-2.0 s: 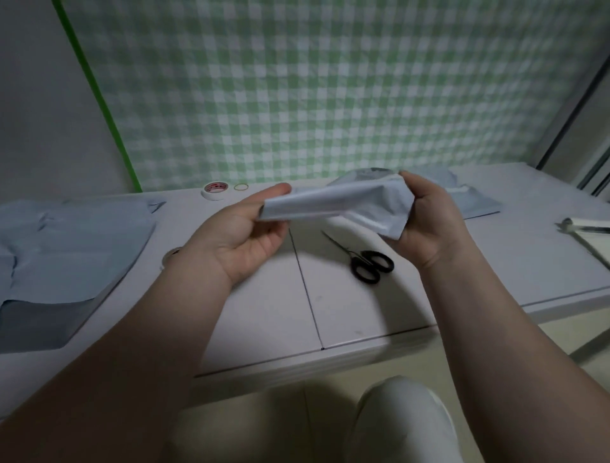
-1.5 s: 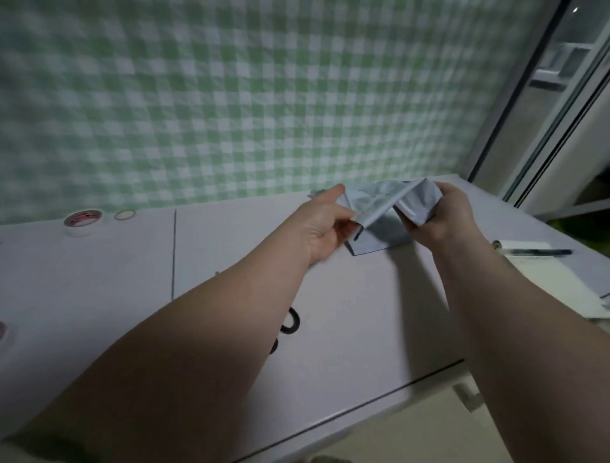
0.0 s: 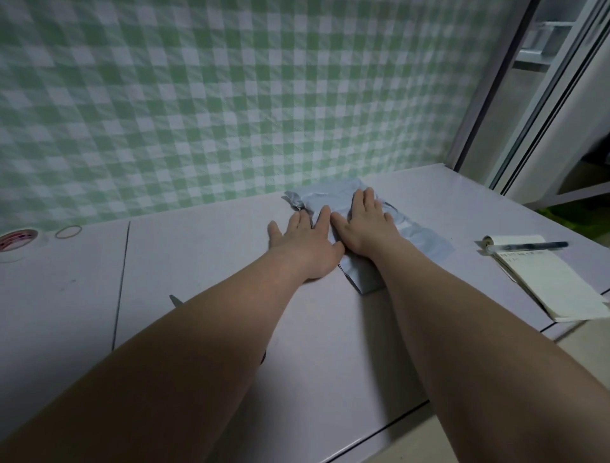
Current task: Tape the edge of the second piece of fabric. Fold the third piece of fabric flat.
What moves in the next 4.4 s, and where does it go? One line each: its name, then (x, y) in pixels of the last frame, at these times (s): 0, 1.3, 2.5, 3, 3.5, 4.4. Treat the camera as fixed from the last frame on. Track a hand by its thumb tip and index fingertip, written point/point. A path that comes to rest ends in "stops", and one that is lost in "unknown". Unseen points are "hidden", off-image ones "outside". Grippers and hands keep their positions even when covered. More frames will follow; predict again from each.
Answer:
light blue plastic mailer bag: (386, 227) (350, 235) stops
white tape roll with red core: outside outside (106, 320) (97, 329) stops
left hand: (340, 239)/(324, 203) outside outside outside outside outside
right hand: (333, 211)/(360, 189) outside outside/(27, 315) (28, 350)/(50, 306) outside outside

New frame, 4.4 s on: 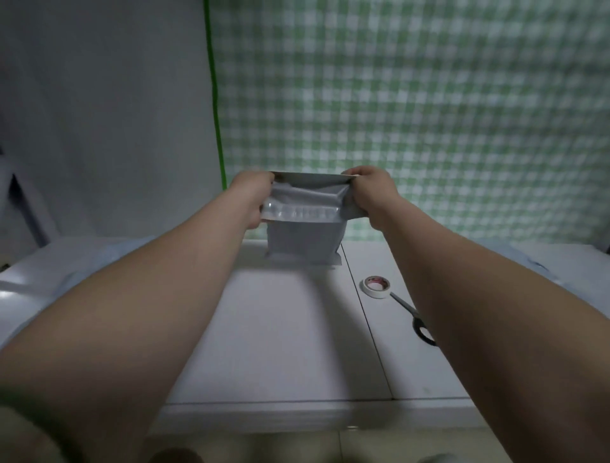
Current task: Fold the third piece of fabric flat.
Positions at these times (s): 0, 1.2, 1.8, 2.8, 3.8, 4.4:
light blue plastic mailer bag: (305, 216) (321, 307) (320, 324) (319, 325) (318, 324) (317, 319)
left hand: (269, 180)/(278, 181) (266, 304)/(270, 311) (299, 270)/(300, 266) (307, 297)/(320, 279) (299, 386)/(326, 352) (296, 382)/(313, 353)
right hand: (361, 189)/(339, 178) (382, 307)/(371, 302) (336, 269)/(336, 260) (321, 297)/(318, 277) (347, 355)/(334, 324) (362, 385)/(350, 343)

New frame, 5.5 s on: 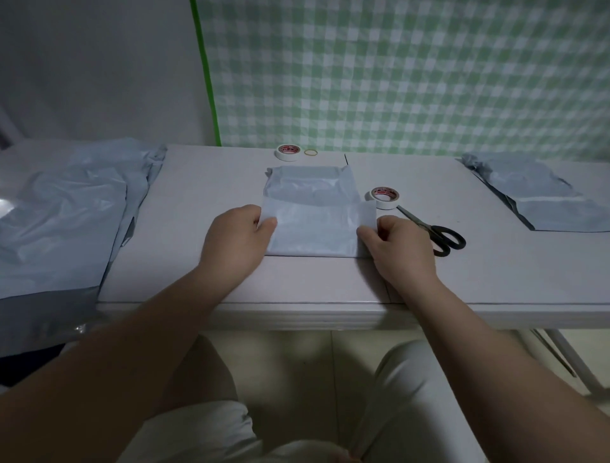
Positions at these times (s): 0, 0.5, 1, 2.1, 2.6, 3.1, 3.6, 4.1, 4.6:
light blue plastic mailer bag: (314, 213) (310, 210) (307, 206) (303, 205) (301, 206) (299, 205) (306, 209) stops
left hand: (268, 213)/(251, 237) (264, 223)/(255, 234) (303, 253)/(303, 243) (307, 255)/(298, 246) (313, 261)/(306, 249) (320, 263)/(317, 255) (308, 267)/(327, 250) (271, 255)/(290, 260) (264, 256)/(258, 266)
right hand: (367, 225)/(378, 247) (366, 224)/(373, 240) (367, 225)/(372, 237) (368, 222)/(371, 234) (368, 221)/(372, 233) (330, 253)/(324, 254) (331, 269)/(330, 265) (352, 270)/(354, 269) (354, 261)/(350, 266)

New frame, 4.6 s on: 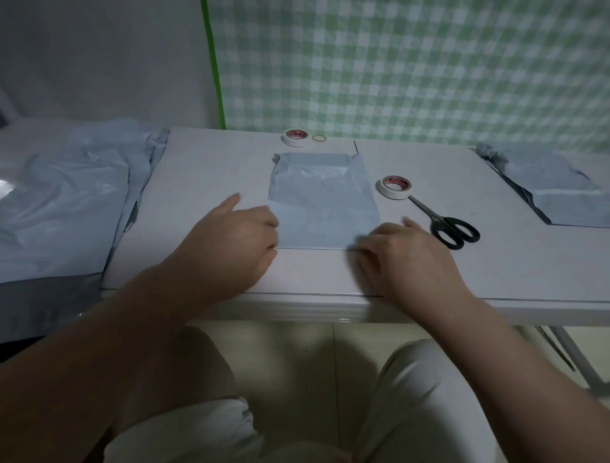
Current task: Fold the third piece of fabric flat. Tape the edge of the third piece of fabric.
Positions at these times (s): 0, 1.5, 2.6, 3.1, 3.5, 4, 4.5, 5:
light blue plastic mailer bag: (320, 200) (321, 214) (328, 186) stops
white tape roll with red core: (396, 186) (396, 186) (396, 186) (404, 161) (359, 210) (353, 226) (342, 240) (341, 234)
left hand: (272, 246)/(266, 255) (310, 314)/(304, 275) (278, 259)/(273, 270) (303, 232)/(311, 231) (331, 204)/(347, 180) (339, 211)/(354, 196) (337, 226)/(353, 211) (332, 235)/(341, 214)
right hand: (365, 252)/(360, 258) (324, 303)/(332, 276) (399, 206)/(393, 205) (401, 163)/(400, 174) (376, 193)/(353, 202) (365, 200)/(332, 216) (334, 218)/(344, 239) (344, 217)/(322, 226)

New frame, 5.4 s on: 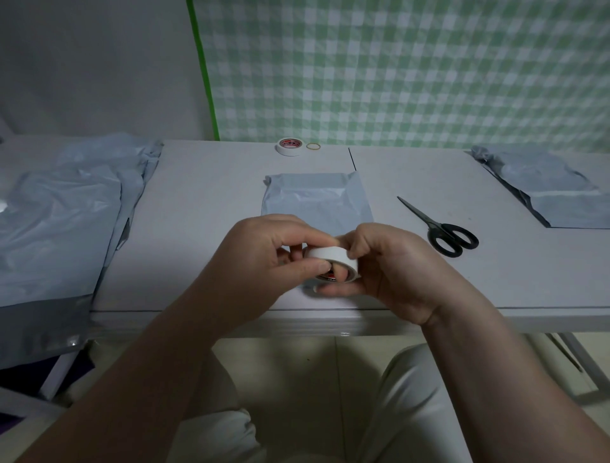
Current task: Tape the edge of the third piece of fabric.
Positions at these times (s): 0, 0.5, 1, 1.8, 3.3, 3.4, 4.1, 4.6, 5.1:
white tape roll with red core: (331, 263) (328, 256) (334, 256) (323, 230) (324, 244) (324, 244) (326, 225) (330, 223) (332, 233)
left hand: (329, 264)/(343, 245) (323, 256)/(337, 236) (335, 255)/(340, 230) (310, 220)/(318, 201) (346, 253)/(342, 238) (349, 255)/(341, 241) (311, 216)/(321, 201) (309, 216)/(307, 227) (320, 229)/(317, 238)
right hand: (348, 258)/(312, 266) (344, 251)/(310, 264) (345, 246)/(338, 269) (327, 230)/(317, 245) (341, 243)/(340, 272) (340, 245)/(340, 272) (325, 232)/(316, 237) (332, 230)/(324, 242) (336, 233)/(337, 254)

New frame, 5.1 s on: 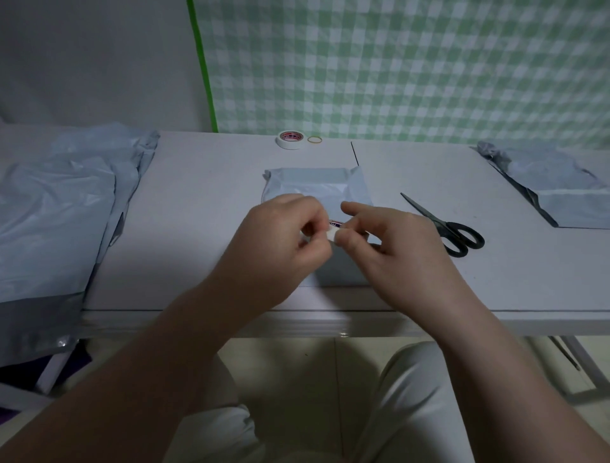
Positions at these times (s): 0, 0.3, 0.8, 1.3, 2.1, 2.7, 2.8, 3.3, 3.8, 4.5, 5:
white tape roll with red core: (335, 232) (347, 221) (334, 195) (317, 196) (315, 214) (314, 214) (314, 215) (310, 217) (308, 218) (306, 217) (303, 217)
left hand: (322, 228)/(319, 236) (324, 209)/(320, 224) (269, 186)/(272, 201) (264, 188)/(262, 203) (265, 218)/(260, 231) (264, 218)/(254, 226) (263, 220)/(254, 227) (263, 220)/(255, 228) (265, 220)/(254, 218) (289, 271)/(272, 252) (299, 265)/(275, 241)
right hand: (338, 232)/(339, 253) (336, 210)/(336, 222) (299, 194)/(331, 213) (301, 177)/(325, 189) (284, 209)/(302, 218) (287, 211)/(306, 219) (285, 213)/(304, 219) (280, 218)/(300, 222) (277, 221)/(296, 224) (275, 226)/(303, 224) (309, 215)/(300, 211)

